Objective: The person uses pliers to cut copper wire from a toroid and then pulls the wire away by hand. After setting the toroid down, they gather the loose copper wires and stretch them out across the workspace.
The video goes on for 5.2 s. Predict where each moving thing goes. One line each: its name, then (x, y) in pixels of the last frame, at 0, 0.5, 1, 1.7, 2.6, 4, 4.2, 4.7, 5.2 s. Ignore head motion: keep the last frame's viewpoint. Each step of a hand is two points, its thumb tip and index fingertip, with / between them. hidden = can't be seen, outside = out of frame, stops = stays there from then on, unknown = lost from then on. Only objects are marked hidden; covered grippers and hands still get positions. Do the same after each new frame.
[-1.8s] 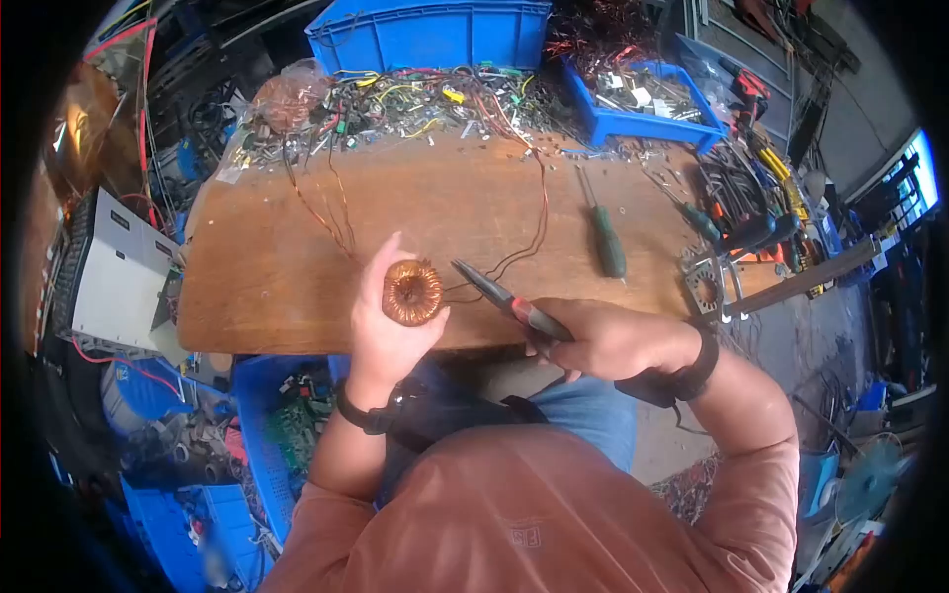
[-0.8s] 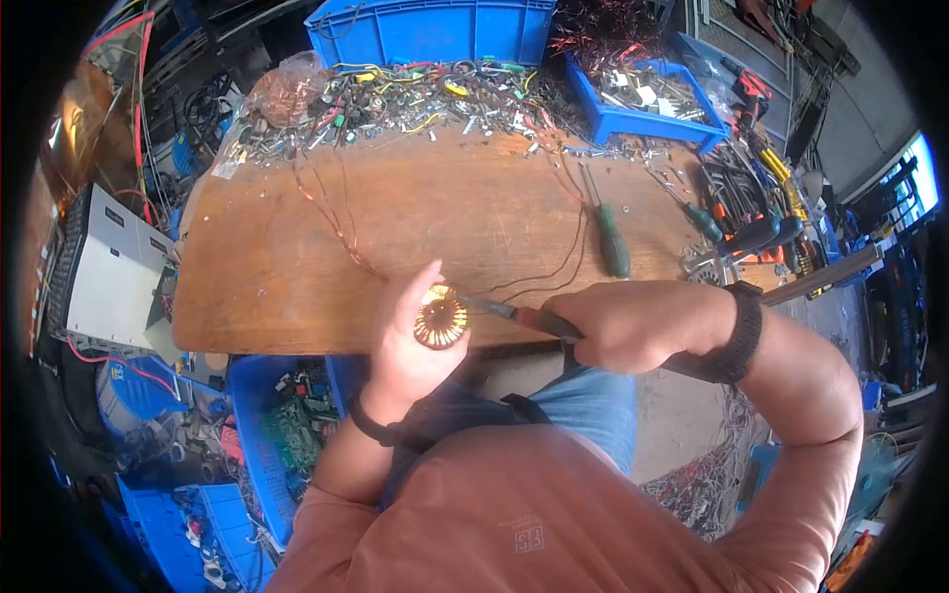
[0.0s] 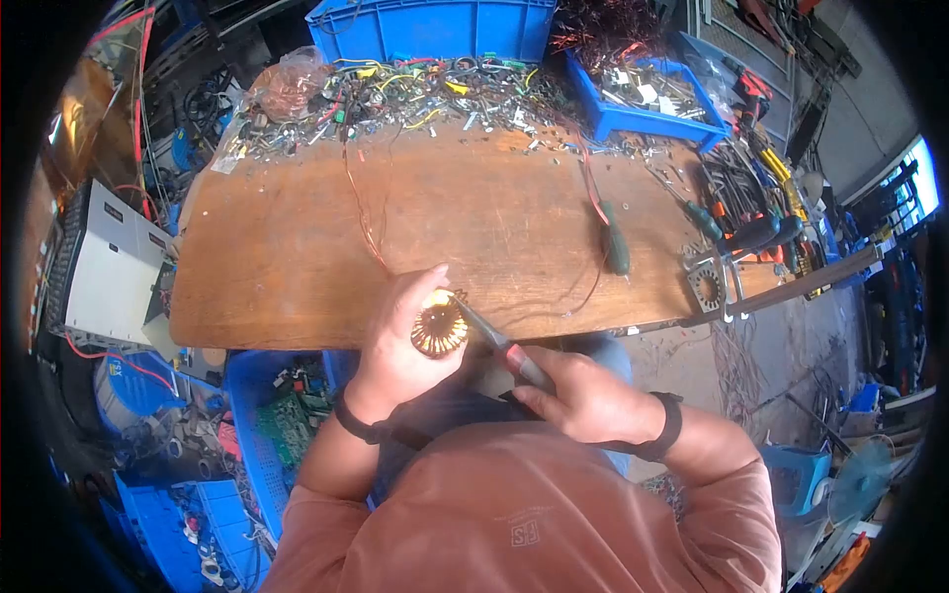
copper-wound toroid: (439, 325) (439, 315) (453, 304) (457, 318) (448, 303) (453, 302) (449, 289) (313, 202) (278, 221)
red-handled needle-nose pliers: (507, 350) (521, 355) (522, 339) (522, 345) (530, 323) (541, 337) (549, 328) (649, 219) (627, 209)
left hand: (458, 335)/(442, 268) (466, 337)/(439, 275) (470, 322)/(449, 268) (469, 327)/(459, 280) (468, 323)/(445, 268) (479, 321)/(452, 264) (477, 312)/(449, 249) (276, 194)/(280, 154) (226, 214)/(249, 181)
right hand: (519, 394)/(513, 358) (542, 404)/(511, 393) (539, 386)/(506, 358) (527, 381)/(526, 344) (543, 375)/(522, 345) (563, 382)/(527, 366) (572, 384)/(533, 354) (651, 237)/(660, 216) (632, 229)/(643, 216)

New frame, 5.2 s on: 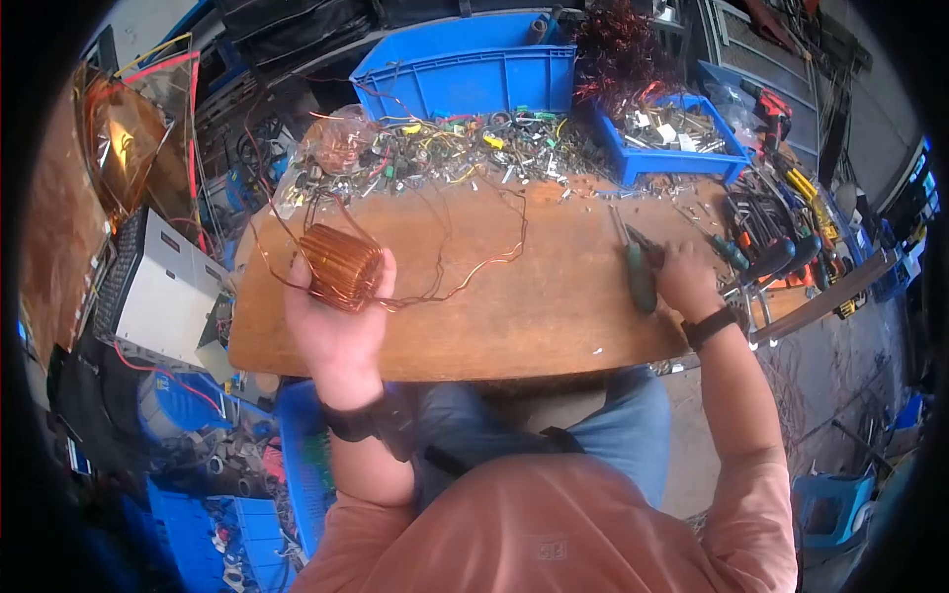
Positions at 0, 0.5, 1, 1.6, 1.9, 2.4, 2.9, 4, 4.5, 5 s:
copper-wound toroid: (341, 267) (402, 283) (418, 301) (411, 289) (413, 285) (417, 279) (400, 301) (383, 310) (419, 320) (417, 319)
short cut copper wire: (467, 277) (551, 268) (533, 268) (385, 257) (288, 252) (261, 278) (277, 335) hidden hidden hidden
long doubled copper wire: hidden hidden hidden hidden hidden (519, 256) (527, 264) (570, 262) (579, 259) (573, 252)
left hand: (297, 259)/(316, 234) (364, 270)/(387, 250) (401, 289)/(408, 263) (394, 281)/(387, 258) (407, 273)/(404, 256) (392, 265)/(395, 254) (368, 289)/(387, 273) (344, 297)/(363, 282) (381, 303)/(403, 290) (376, 301)/(405, 289)
right hand: (658, 267)/(669, 254) (439, 330)/(440, 310) (470, 326)/(475, 320) (594, 15)/(619, 29) (240, 69)/(238, 54) (267, 334)/(272, 333) (455, 340)/(465, 329) (458, 352)/(481, 349) (467, 360)/(495, 365) (465, 353)/(486, 349)

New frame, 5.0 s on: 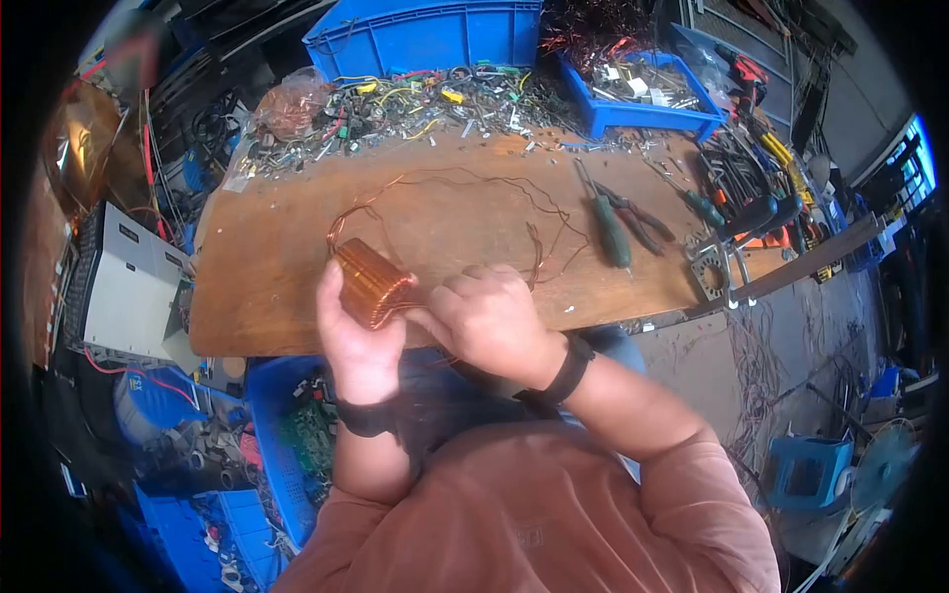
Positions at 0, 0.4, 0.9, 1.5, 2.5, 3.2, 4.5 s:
copper-wound toroid: (371, 283) (336, 285) (338, 284) (344, 280) (373, 294) (351, 291) (277, 308)
long doubled copper wire: (541, 200) (507, 191) (514, 200) (465, 197) (475, 196) (489, 196) (499, 217)
left hand: (325, 266)/(356, 250) (291, 265)/(319, 252) (296, 265)/(318, 254) (291, 271)/(325, 246) (307, 265)/(328, 267) (294, 261)/(323, 248) (214, 303)/(230, 269)
right hand: (425, 317)/(448, 312) (487, 321)/(506, 305) (450, 304)/(479, 302) (390, 298)/(413, 300) (440, 308)/(468, 308) (445, 323)/(462, 315) (396, 298)/(435, 290)

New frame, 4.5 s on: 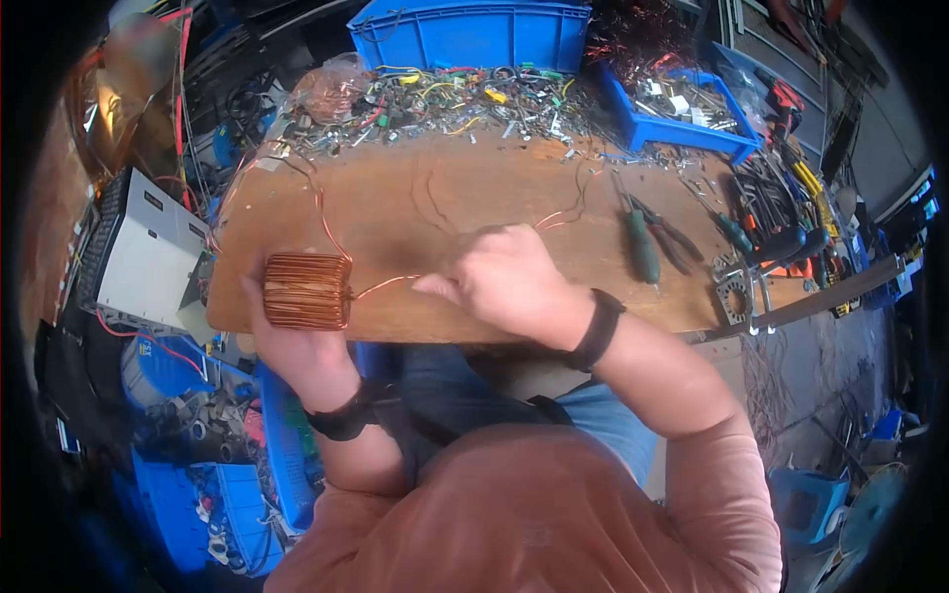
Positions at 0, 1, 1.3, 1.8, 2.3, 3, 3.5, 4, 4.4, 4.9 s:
copper-wound toroid: (307, 291) (315, 301) (328, 289) (381, 287) (305, 299) (337, 289) (370, 293) (311, 309) (355, 303) (307, 312)
long doubled copper wire: (541, 222) (558, 233) (544, 164) (526, 168) (513, 176) (510, 181) (481, 185) (511, 210) (464, 196) (520, 212)
left hand: (242, 280)/(262, 246) (265, 268)/(291, 253) (276, 261)/(308, 243) (306, 262)/(343, 229) (248, 273)/(276, 245) (281, 273)/(312, 241) (296, 268)/(333, 247) (259, 274)/(281, 250) (285, 275)/(319, 239) (264, 276)/(290, 253)
right hand: (432, 292)/(471, 288) (485, 316)/(510, 302) (456, 311)/(492, 314) (420, 310)/(443, 313) (485, 330)/(512, 314) (417, 306)/(457, 309) (421, 326)/(445, 318) (482, 341)/(503, 327) (406, 315)/(442, 310) (471, 342)/(494, 328)

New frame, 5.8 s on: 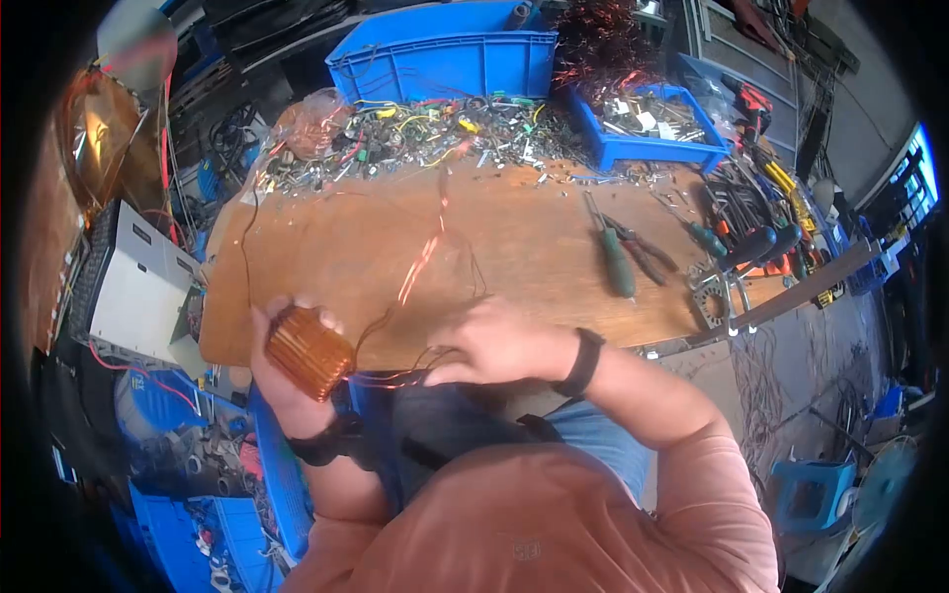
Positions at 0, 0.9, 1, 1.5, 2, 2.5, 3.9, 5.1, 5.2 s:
copper-wound toroid: (310, 353) (307, 329) (310, 328) (334, 323) (293, 335) (344, 328) (359, 328) (414, 332) (424, 328)
long doubled copper wire: (474, 274) (444, 249) (443, 253) (464, 258) (488, 285) (497, 259) (271, 276) stops
left hand: (253, 311)/(280, 300) (250, 314)/(278, 287) (254, 312)/(278, 286) (278, 306)/(299, 282) (245, 308)/(266, 279) (283, 303)/(319, 270) (301, 304)/(326, 275) (345, 303)/(383, 278) (352, 301)/(393, 276)
right hand: (430, 379)/(450, 353) (371, 332)/(410, 342) (372, 336)/(408, 350) (372, 345)/(390, 343) (463, 382)/(488, 371) (402, 347)/(439, 350) (407, 342)/(434, 342) (443, 372)/(445, 335) (437, 379)/(435, 317)

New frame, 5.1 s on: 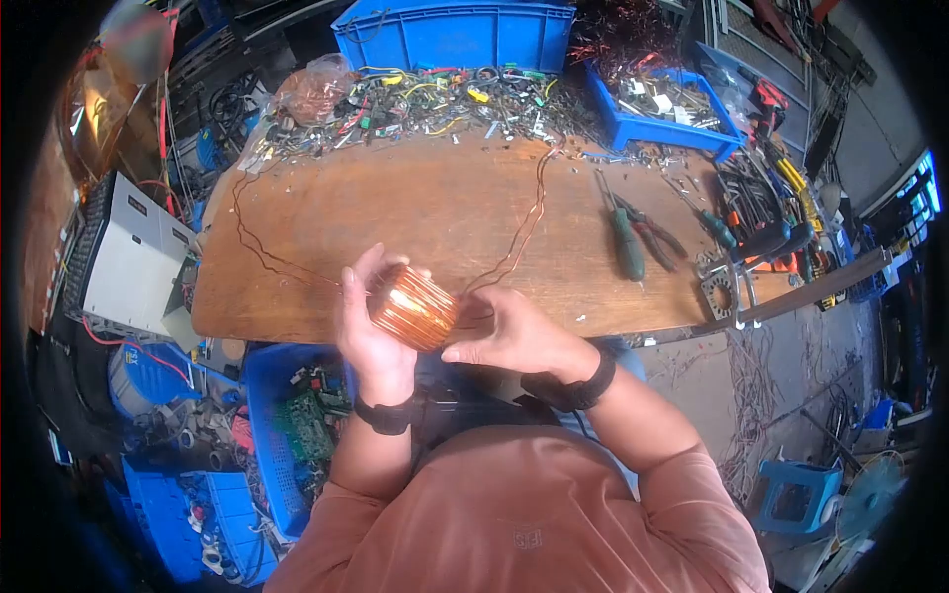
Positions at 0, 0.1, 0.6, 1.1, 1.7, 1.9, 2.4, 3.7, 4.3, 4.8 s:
copper-wound toroid: (414, 307) (425, 303) (431, 310) (473, 321) (475, 319) (456, 316) (390, 281) (356, 291) stops
long doubled copper wire: (259, 252) (261, 246) (269, 273) (181, 325) (151, 271) (173, 214) (211, 287) (273, 297) (275, 314) (293, 300)
left hand: (340, 274)/(382, 248) (349, 271)/(393, 245) (361, 277)/(395, 257) (146, 287)/(179, 314) (182, 273)/(201, 287) (202, 223)/(213, 235) (254, 252)/(264, 254) (346, 243)/(350, 234) (328, 256)/(336, 252) (328, 256)/(334, 249)
right hand: (444, 350)/(447, 310) (437, 358)/(436, 291) (437, 356)/(439, 300) (484, 367)/(478, 292) (481, 363)/(472, 306) (456, 354)/(452, 307) (378, 302)/(375, 299) (555, 327)/(559, 317) (572, 294)/(576, 289) (571, 297)/(574, 290)

